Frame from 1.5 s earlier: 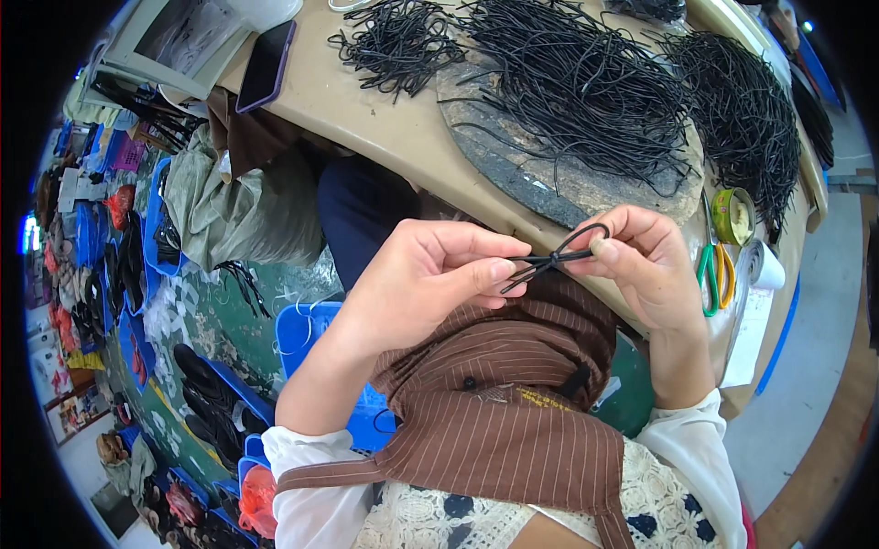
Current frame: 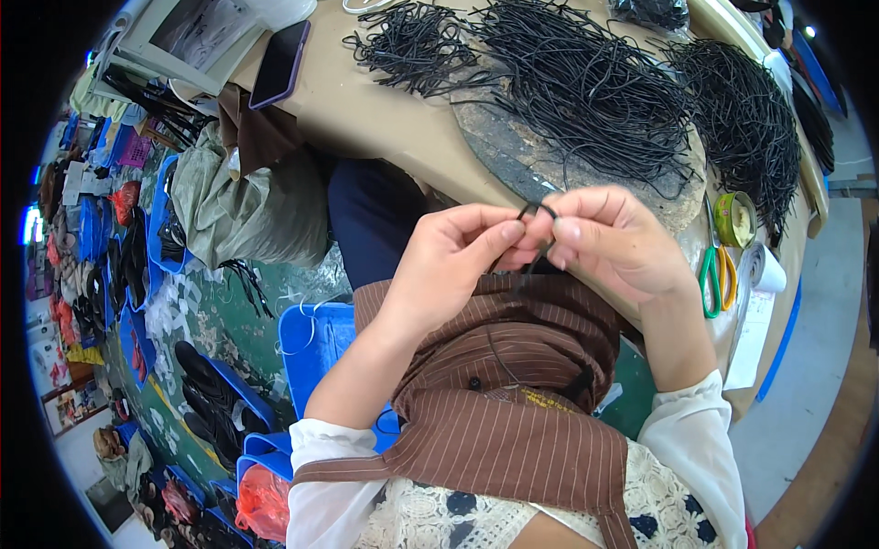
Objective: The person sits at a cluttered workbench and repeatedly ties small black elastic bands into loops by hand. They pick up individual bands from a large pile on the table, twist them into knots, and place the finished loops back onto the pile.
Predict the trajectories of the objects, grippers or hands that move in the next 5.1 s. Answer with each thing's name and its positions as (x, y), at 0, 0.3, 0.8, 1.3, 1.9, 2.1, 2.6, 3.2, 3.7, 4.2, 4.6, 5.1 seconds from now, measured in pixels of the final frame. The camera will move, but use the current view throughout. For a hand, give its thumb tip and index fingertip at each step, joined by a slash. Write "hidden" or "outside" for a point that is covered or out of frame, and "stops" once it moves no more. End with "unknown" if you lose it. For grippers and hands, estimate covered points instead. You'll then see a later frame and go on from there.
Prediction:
black elastic cord: (536, 254) (527, 265) (499, 225) (549, 274) (581, 310) (521, 261) (521, 257) (527, 257) (533, 251) (538, 251) (541, 268) (555, 273)
left hand: (519, 227)/(531, 224) (518, 220)/(538, 224) (487, 197)/(500, 192) (541, 270)/(558, 271) (559, 324)/(535, 211) (516, 277)/(480, 197) (509, 255)/(517, 243) (506, 257)/(521, 257) (507, 241)/(523, 244) (500, 226)/(508, 232) (488, 250)/(511, 251) (545, 269)/(556, 267)
right hand: (562, 229)/(538, 235) (555, 201)/(545, 194) (509, 260)/(502, 214) (573, 277)/(575, 261) (560, 252)/(560, 243) (563, 287)/(558, 278) (525, 286)/(529, 273) (531, 280)/(552, 274) (538, 267)/(560, 244) (554, 264)/(549, 257) (569, 271)/(561, 266) (587, 229)/(568, 224)

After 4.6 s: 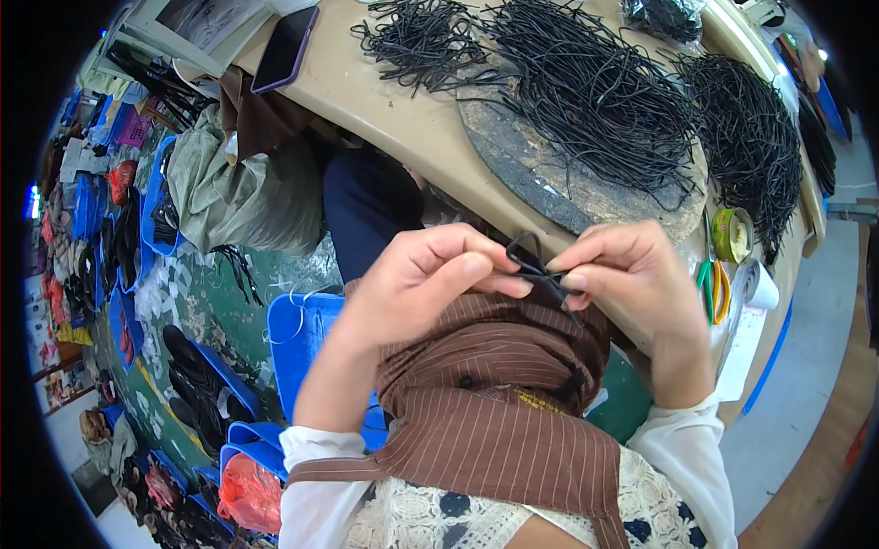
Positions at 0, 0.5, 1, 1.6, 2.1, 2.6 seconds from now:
black elastic cord: (541, 273) (554, 280) (551, 272) (538, 275) (510, 217) hidden
left hand: (488, 252)/(511, 254) (545, 275)/(556, 273) (537, 258)/(549, 261) (531, 264)/(537, 265) (502, 193)/(513, 198) (315, 72)/(255, 68)
right hand: (568, 278)/(561, 273) (591, 237)/(571, 231) (580, 253)/(569, 248) (564, 261)/(554, 255) (563, 237)/(551, 214) (568, 229)/(560, 221)

